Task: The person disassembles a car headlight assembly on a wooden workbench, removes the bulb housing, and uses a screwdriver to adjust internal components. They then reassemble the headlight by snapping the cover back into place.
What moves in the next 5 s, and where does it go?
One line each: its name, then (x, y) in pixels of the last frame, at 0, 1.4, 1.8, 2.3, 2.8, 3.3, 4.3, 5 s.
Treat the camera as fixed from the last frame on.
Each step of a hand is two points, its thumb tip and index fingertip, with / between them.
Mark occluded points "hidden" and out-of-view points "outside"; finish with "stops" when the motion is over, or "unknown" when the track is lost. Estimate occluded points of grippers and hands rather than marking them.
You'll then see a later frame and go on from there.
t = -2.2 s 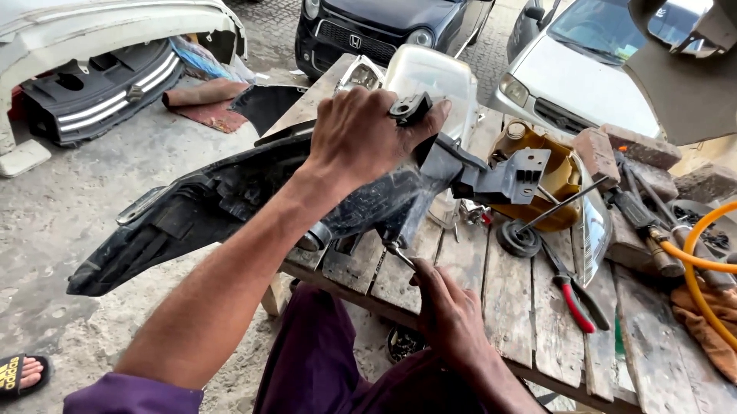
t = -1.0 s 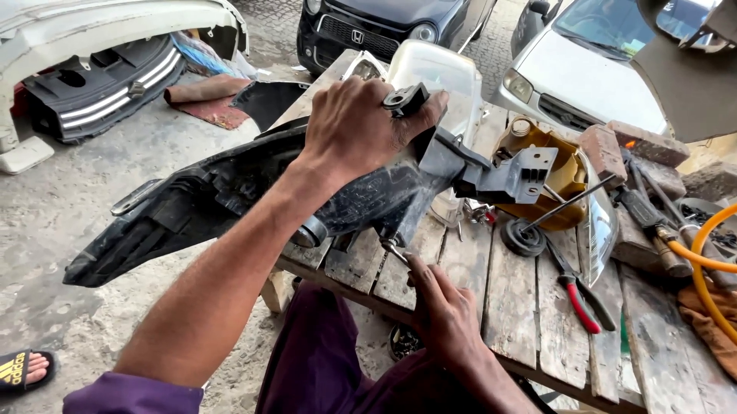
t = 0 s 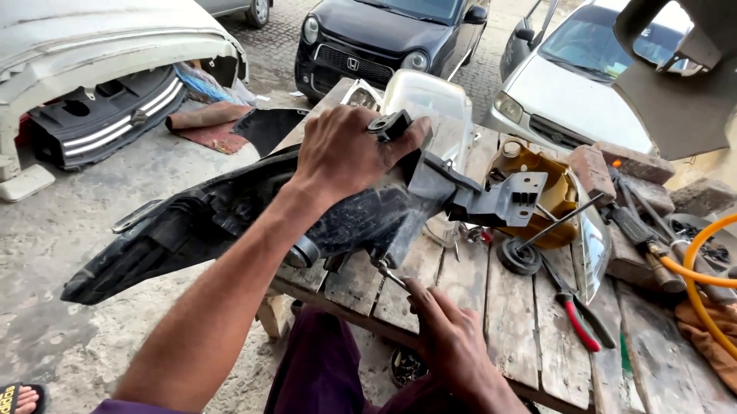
right hand: (416, 306)/(406, 277) (428, 320)/(405, 270) (456, 304)/(410, 263) (424, 319)/(401, 277) (455, 297)/(411, 260) (413, 306)/(398, 278) (418, 300)/(397, 274) (434, 311)/(401, 271)

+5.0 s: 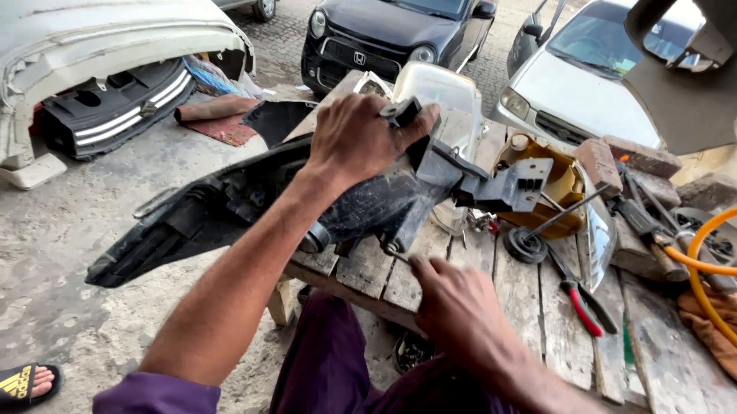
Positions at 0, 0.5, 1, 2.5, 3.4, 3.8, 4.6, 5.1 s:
left hand: (433, 121)/(382, 144) (428, 116)/(376, 142) (434, 125)/(379, 142) (415, 115)/(371, 143) (418, 115)/(363, 144) (424, 122)/(369, 147) (418, 122)/(367, 147) (416, 118)/(361, 139)
right hand: (443, 295)/(411, 256) (430, 289)/(415, 258) (431, 280)/(428, 281) (445, 292)/(414, 255) (424, 290)/(406, 260) (437, 285)/(420, 284) (425, 292)/(403, 257) (447, 280)/(406, 249)

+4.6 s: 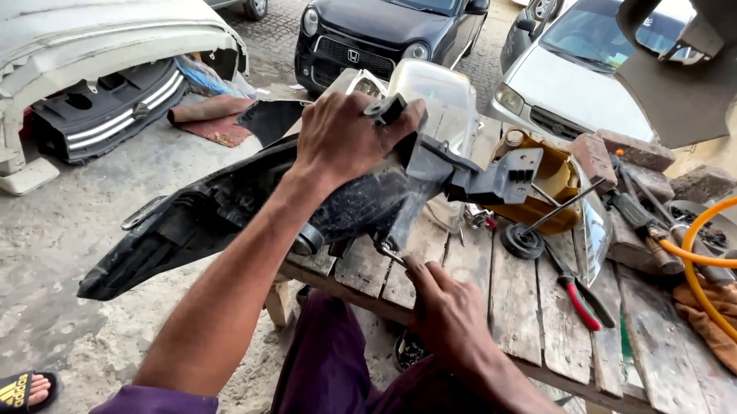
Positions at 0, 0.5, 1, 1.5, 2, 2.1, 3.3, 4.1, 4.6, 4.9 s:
small steel wrench: (402, 261) (405, 250) (401, 259) (405, 250) (402, 260) (399, 262) (401, 252) (397, 260) (402, 244) (401, 260)
right hand: (429, 288)/(407, 254) (451, 275)/(409, 245) (407, 298)/(402, 258) (454, 279)/(411, 245) (429, 289)/(407, 249) (401, 296)/(406, 253) (418, 284)/(412, 259) (429, 287)/(404, 254) (454, 263)/(414, 258) (425, 281)/(405, 255)

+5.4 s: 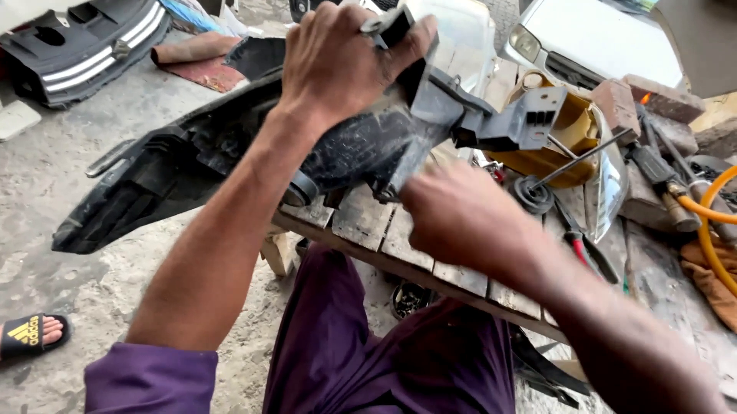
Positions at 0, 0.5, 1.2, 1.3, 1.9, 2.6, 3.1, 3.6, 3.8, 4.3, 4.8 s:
small steel wrench: (397, 198) (402, 210) (396, 213) (396, 214) (402, 207) (396, 209) (393, 211) (397, 206) (400, 204) (397, 212) (396, 203)
left hand: (432, 38)/(365, 63) (424, 26)/(357, 66) (426, 30)/(367, 71) (424, 34)/(368, 74) (418, 30)/(352, 65) (426, 28)/(362, 73) (416, 33)/(353, 70) (430, 32)/(359, 69) (416, 36)/(359, 72) (422, 39)/(372, 78) (414, 31)/(361, 75)
right hand: (444, 213)/(432, 227) (425, 235)/(409, 206) (411, 233)/(403, 206) (420, 241)/(402, 209) (439, 231)/(408, 203) (412, 188)/(419, 223) (419, 241)/(401, 205) (403, 182)/(416, 220) (456, 239)/(405, 197) (425, 238)/(399, 204) (443, 230)/(404, 198)

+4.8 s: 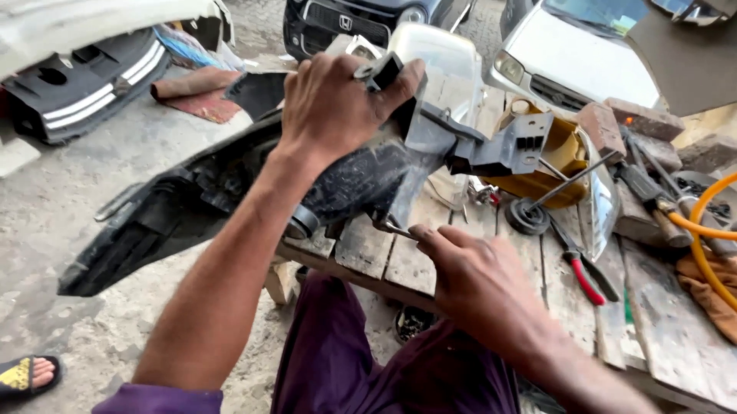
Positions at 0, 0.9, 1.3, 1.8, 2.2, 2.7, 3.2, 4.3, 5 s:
black car headlight assembly: (320, 185) (322, 183) (318, 187) (321, 189) (316, 181) (314, 178) (318, 180) (318, 185) (307, 193)
left hand: (420, 77)/(368, 114) (423, 86)/(365, 118) (421, 86)/(364, 117) (423, 89)/(366, 119) (415, 75)/(363, 104) (412, 68)/(362, 103) (421, 77)/(366, 109) (423, 84)/(366, 114) (428, 158)/(360, 156)
right hand: (452, 260)/(412, 229) (453, 252)/(428, 257) (417, 267)/(405, 243) (434, 266)/(428, 272) (448, 252)/(408, 227) (423, 263)/(405, 233) (389, 226)/(412, 260) (420, 244)/(429, 268) (584, 237)/(546, 206)

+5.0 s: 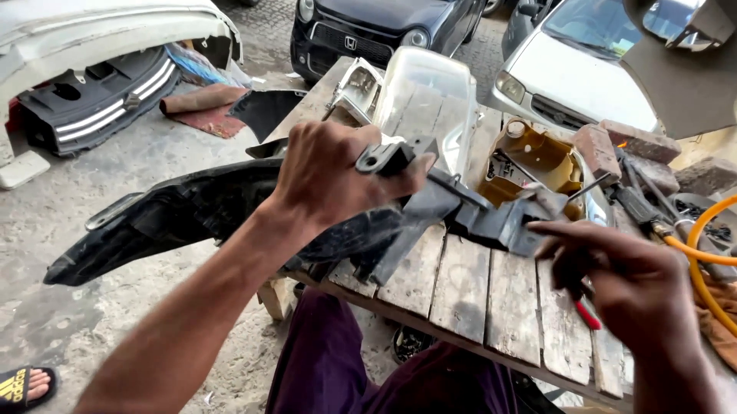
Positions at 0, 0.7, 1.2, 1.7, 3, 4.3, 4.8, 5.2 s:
black car headlight assembly: (305, 216) (356, 194) (314, 188) (307, 197) (297, 203) (345, 184) (341, 193) (337, 182)
small steel wrench: hidden hidden hidden (388, 249) (437, 246) stops
left hand: (423, 182)/(358, 179) (405, 209)/(347, 229) (335, 189)/(226, 115) (289, 177)/(257, 136) (265, 226)/(232, 197) (334, 262)/(279, 245) (277, 116)/(278, 107) (378, 66)/(356, 68)
right hand: (581, 261)/(542, 230) (459, 225)/(459, 237) (371, 222)/(365, 222) (393, 249)/(410, 268) (339, 263)/(346, 273) (390, 120)/(378, 118) (389, 123)/(385, 128) (391, 114)/(381, 113)

